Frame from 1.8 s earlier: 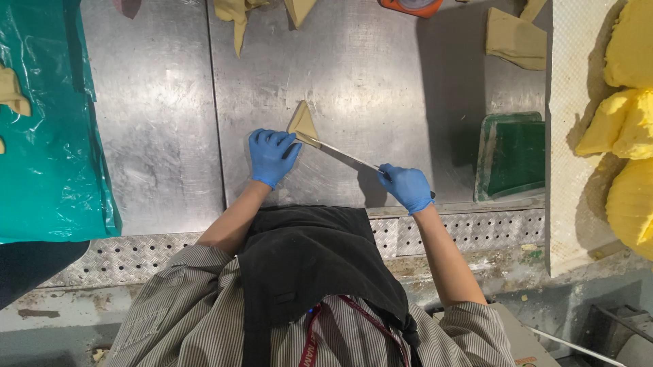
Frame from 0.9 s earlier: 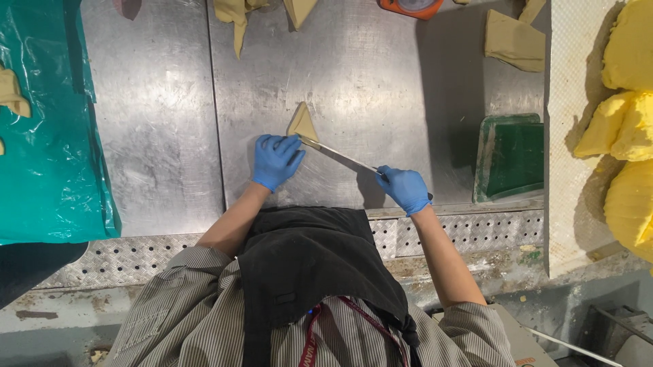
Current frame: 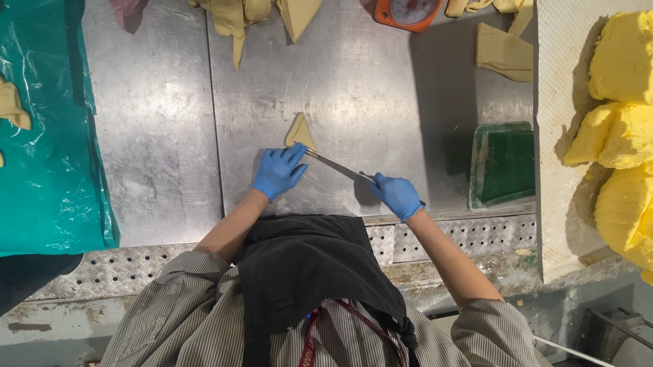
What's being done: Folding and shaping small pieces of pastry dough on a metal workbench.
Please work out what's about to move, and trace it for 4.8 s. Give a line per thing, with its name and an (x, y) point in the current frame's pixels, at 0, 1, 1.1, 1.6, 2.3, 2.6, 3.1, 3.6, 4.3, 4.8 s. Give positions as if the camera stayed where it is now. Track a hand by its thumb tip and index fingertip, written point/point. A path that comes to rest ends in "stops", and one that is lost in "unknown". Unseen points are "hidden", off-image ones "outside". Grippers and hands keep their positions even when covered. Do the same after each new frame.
large black-handled knife: (359, 175) (353, 175) (353, 175) (395, 118) (399, 109) stops
small folded pastry dough piece: (300, 135) (301, 136) (301, 136) (301, 137) (291, 138) (295, 140) (294, 146) stops
left hand: (304, 165)/(304, 145) (307, 164)/(296, 136) (306, 163)/(295, 135) (305, 145)/(290, 137) (295, 148)/(288, 140) (300, 150)/(289, 140) (279, 146)/(270, 135) (282, 129)/(281, 122) (280, 161)/(284, 153) (285, 168)/(289, 157)
right hand: (372, 184)/(379, 183) (370, 183)/(373, 178) (369, 183)/(371, 177) (395, 152)/(409, 139) (301, 150)/(298, 147) (305, 150)/(299, 144) (309, 150)/(315, 140) (299, 129)/(300, 122) (303, 170)/(293, 159) (301, 170)/(298, 162)

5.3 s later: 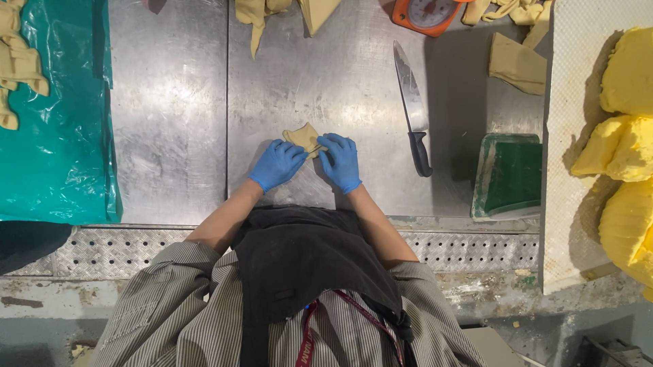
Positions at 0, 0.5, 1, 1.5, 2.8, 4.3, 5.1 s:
small folded pastry dough piece: (305, 140) (305, 138) (309, 142) (306, 138) (312, 139) (73, 120) (28, 117)
left hand: (299, 162)/(304, 156) (302, 160)/(306, 151) (306, 137)/(308, 129) (293, 156)/(298, 149) (299, 140)/(308, 127) (66, 119)/(61, 112) (94, 95)/(73, 90)
right hand: (320, 152)/(320, 138) (306, 167)/(311, 151) (314, 131)/(313, 126) (306, 158)/(311, 151) (306, 147)/(312, 123) (341, 138)/(345, 128) (332, 146)/(335, 134)

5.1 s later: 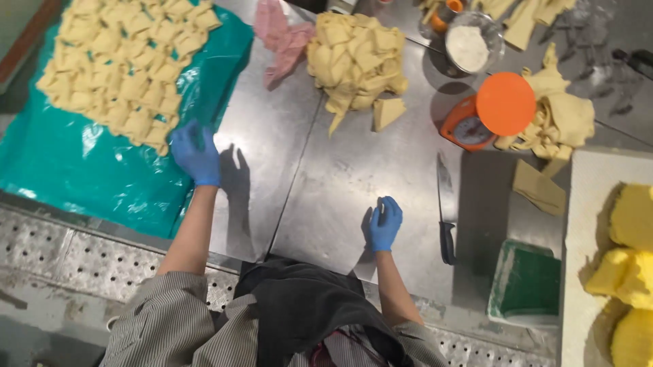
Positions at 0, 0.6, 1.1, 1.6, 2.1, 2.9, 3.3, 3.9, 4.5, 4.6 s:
large black-handled knife: (447, 208) (447, 208) (447, 208) (447, 208) (428, 206) (372, 237) (365, 236) (358, 250) stops
small folded pastry dough piece: (390, 111) (396, 99) (392, 90) (367, 207) (353, 195) (344, 193) (352, 200) stops
left hand: (206, 128)/(194, 121) (394, 128)/(404, 103) (393, 85)/(392, 81) (351, 220)/(362, 209) (332, 195)/(348, 187) (346, 229)/(352, 207) (344, 221)/(349, 203) (342, 211)/(341, 191) stops
right hand: (377, 209)/(382, 200) (381, 206)/(387, 197) (384, 207)/(390, 198) (404, 215)/(409, 206) (415, 240)/(431, 219) (374, 266)/(375, 264) (365, 269)/(371, 269) (358, 280)/(366, 284) stops

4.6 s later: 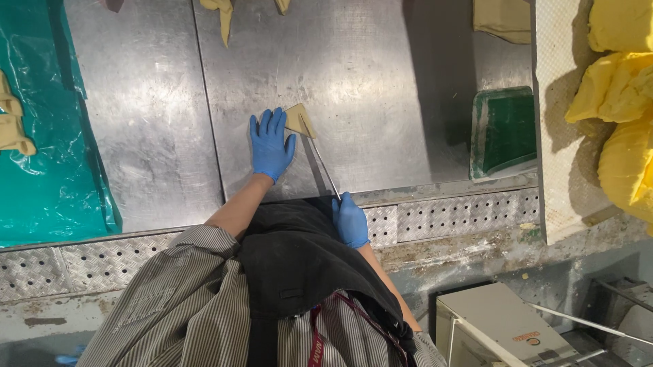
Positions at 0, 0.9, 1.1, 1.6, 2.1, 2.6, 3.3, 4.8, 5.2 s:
large black-handled knife: (325, 171) (326, 171) (327, 171) (327, 172) (327, 174) (327, 174) (328, 172) (346, 155) (338, 153)
left hand: (293, 136)/(282, 113) (294, 139)/(295, 123) (294, 140)/(295, 124) (300, 143)/(299, 122) (300, 146)/(304, 122) (301, 145)/(302, 120) (304, 148)/(305, 122) (301, 115)/(300, 111) (283, 122)/(278, 111)
right hand: (333, 200)/(342, 202) (334, 200)/(343, 202) (334, 200)/(343, 202) (334, 200)/(344, 202) (334, 200)/(344, 201) (334, 199)/(344, 200) (337, 200)/(347, 198) (348, 186)/(355, 188) (344, 186)/(352, 185)

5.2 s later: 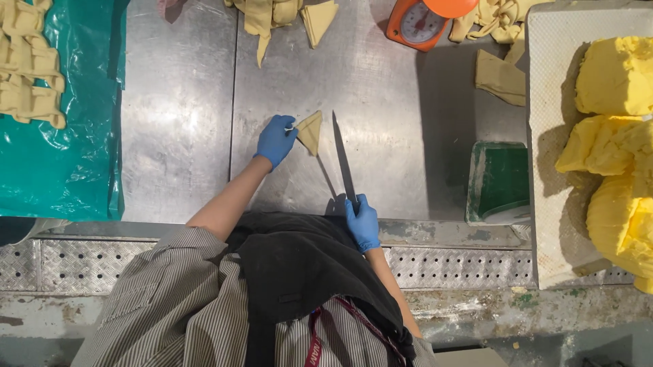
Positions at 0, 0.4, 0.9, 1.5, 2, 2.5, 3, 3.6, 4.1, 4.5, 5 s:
large black-handled knife: (345, 169) (341, 180) stops
left hand: (298, 133)/(295, 123) (297, 159)/(296, 145) (298, 163)/(297, 142) (299, 161)/(295, 140) (298, 160)/(295, 138) (298, 160)/(295, 139) (298, 160)/(295, 138) (304, 168)/(309, 146) (305, 169)/(309, 146) (307, 169)/(301, 135) (307, 167)/(297, 132)

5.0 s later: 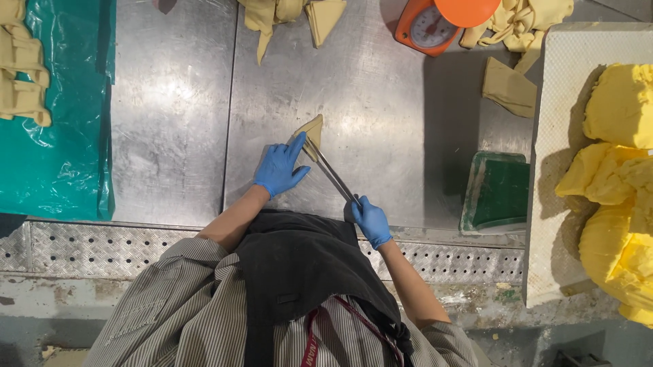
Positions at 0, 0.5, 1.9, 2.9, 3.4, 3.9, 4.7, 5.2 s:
large black-handled knife: (342, 183) (395, 122) (400, 117) stops
left hand: (308, 169)/(300, 133) (312, 137)/(301, 129) (295, 142)/(287, 133) (299, 134)/(304, 129) (291, 155)/(299, 150) (296, 166)/(301, 150) (297, 164)/(303, 152) (296, 158)/(299, 156)
right hand: (352, 204)/(359, 204) (389, 153)/(402, 144) (317, 149)/(326, 137) (317, 138)/(317, 131) (314, 163)/(309, 151) (310, 166)/(306, 154) (306, 169)/(307, 161) (302, 172)/(306, 158)

